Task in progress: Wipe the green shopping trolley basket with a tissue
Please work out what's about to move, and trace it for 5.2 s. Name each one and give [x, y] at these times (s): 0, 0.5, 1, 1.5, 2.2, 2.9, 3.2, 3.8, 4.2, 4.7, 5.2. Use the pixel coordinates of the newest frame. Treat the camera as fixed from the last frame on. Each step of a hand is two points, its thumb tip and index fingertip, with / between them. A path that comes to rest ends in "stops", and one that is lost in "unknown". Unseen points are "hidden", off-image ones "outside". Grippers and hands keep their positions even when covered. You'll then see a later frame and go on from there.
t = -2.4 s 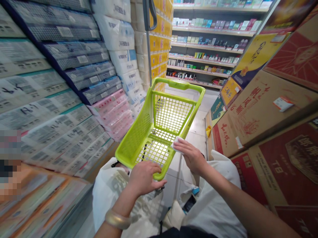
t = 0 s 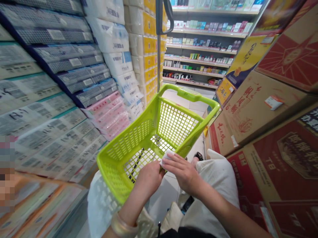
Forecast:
white tissue: [166, 158] [174, 149] [166, 158] [172, 152] [166, 159] [174, 151] [183, 143] [175, 149] [178, 144] [189, 135] [183, 139]
left hand: [162, 168]/[164, 168] [163, 168]/[165, 167] [162, 168]/[162, 169] [162, 168]/[165, 167] [162, 168]/[164, 168] [162, 168]/[165, 168] [163, 168]/[166, 168] [163, 168]/[166, 168] [161, 168]/[164, 167] [155, 166]/[156, 165] [150, 165]/[149, 154]
right hand: [176, 166]/[163, 162] [180, 160]/[168, 155] [172, 165]/[162, 162] [178, 161]/[166, 157] [176, 167]/[163, 164] [181, 159]/[169, 154] [187, 152]/[175, 145] [183, 158]/[171, 153] [185, 151]/[173, 146] [192, 143]/[181, 136] [187, 144]/[176, 139]

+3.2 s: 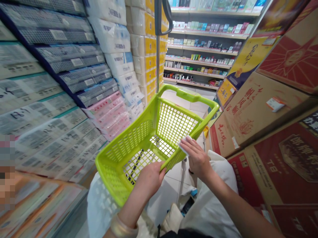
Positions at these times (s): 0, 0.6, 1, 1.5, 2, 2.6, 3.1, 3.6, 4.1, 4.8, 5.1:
green shopping trolley: [155, 140] [154, 140] [154, 139] [157, 138] [159, 137] [161, 142] [166, 152] [164, 154] [164, 154] [163, 150] [164, 150]
white tissue: [184, 144] [176, 150] [179, 145] [189, 136] [184, 140] [194, 142] [206, 162] [197, 164] [214, 161] [220, 155] [231, 153]
left hand: [163, 169]/[166, 168] [163, 169]/[166, 169] [161, 169]/[164, 167] [155, 167]/[156, 166] [150, 165]/[149, 155] [168, 159]/[169, 143] [173, 175]/[176, 156] [176, 180]/[178, 159] [174, 182]/[179, 164] [172, 170]/[170, 150] [199, 169]/[200, 149]
right hand: [187, 153]/[176, 145] [183, 159]/[171, 154] [185, 152]/[174, 147] [192, 144]/[181, 137] [187, 145]/[177, 140] [193, 150]/[183, 142] [214, 174]/[199, 161] [205, 174]/[190, 163] [220, 169]/[204, 158] [223, 161]/[208, 153] [235, 161]/[221, 150]

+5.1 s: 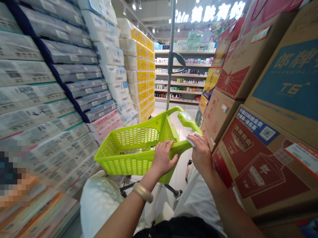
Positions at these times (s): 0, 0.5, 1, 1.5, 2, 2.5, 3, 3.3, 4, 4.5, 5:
green shopping trolley: [150, 144] [151, 147] [154, 142] [158, 139] [158, 141] [157, 142] [156, 143] [155, 143] [155, 144] [153, 145] [152, 145]
white tissue: [192, 139] [203, 139] [199, 142] [200, 146] [186, 158] [180, 163] [165, 164] [178, 169] [193, 159] [172, 174] [179, 158]
left hand: [176, 155]/[175, 141] [183, 162]/[184, 147] [177, 156]/[176, 150] [168, 155]/[166, 149] [172, 168]/[166, 152] [164, 166]/[164, 156] [167, 171]/[162, 158] [161, 167]/[161, 161] [156, 161]/[160, 162] [154, 161]/[158, 163] [144, 156]/[149, 161]
right hand: [195, 143]/[186, 137] [207, 144]/[197, 137] [205, 147]/[194, 140] [200, 153]/[193, 146] [190, 161]/[182, 158] [184, 166]/[175, 166] [171, 172]/[156, 173] [187, 175]/[172, 171] [195, 170]/[188, 162] [182, 178]/[171, 173] [183, 168]/[172, 161]

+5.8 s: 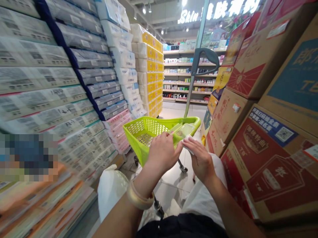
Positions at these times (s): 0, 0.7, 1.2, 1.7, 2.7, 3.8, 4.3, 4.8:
green shopping trolley: [158, 134] [160, 136] [158, 137] [155, 134] [158, 138] stops
white tissue: [186, 142] [181, 142] [165, 143] [159, 138] [185, 141] [173, 152] [181, 148] [185, 147]
left hand: [181, 142]/[174, 139] [176, 156]/[168, 154] [164, 163]/[156, 163] [166, 157]/[152, 159] [167, 160]/[155, 158] [167, 163]/[155, 160] stops
right hand: [192, 149]/[183, 142] [185, 147]/[176, 142] [171, 144]/[162, 143] [164, 140]/[160, 144] [185, 148]/[176, 140] [180, 158]/[169, 150] [185, 157]/[175, 147] [186, 156]/[176, 145]

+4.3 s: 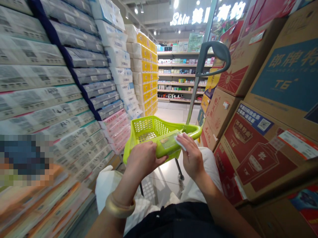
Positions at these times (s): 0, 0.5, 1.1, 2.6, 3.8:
white tissue: [179, 141] [183, 139] [165, 147] [189, 140] [196, 139]
left hand: [165, 156]/[155, 154] [166, 156]/[155, 154] [166, 156]/[156, 153] [181, 154]/[176, 134] [175, 152]/[168, 138]
right hand: [183, 148]/[173, 140] [184, 147]/[175, 138] [173, 149]/[162, 143] [189, 146]/[181, 139] [196, 144]/[189, 137]

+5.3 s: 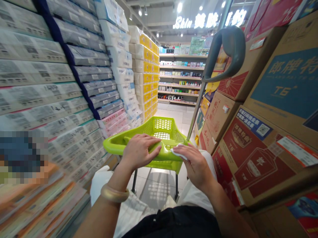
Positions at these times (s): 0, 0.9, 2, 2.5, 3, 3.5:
white tissue: [177, 151] [184, 155] [177, 163] [179, 163] [183, 161] [176, 160]
left hand: [161, 147]/[161, 142] [163, 145]/[163, 138] [175, 171]/[167, 166] stops
right hand: [184, 153]/[175, 151] [188, 160]/[181, 155] [183, 169]/[177, 165] [185, 169]/[179, 167] [186, 166]/[181, 163] [180, 166]/[173, 162]

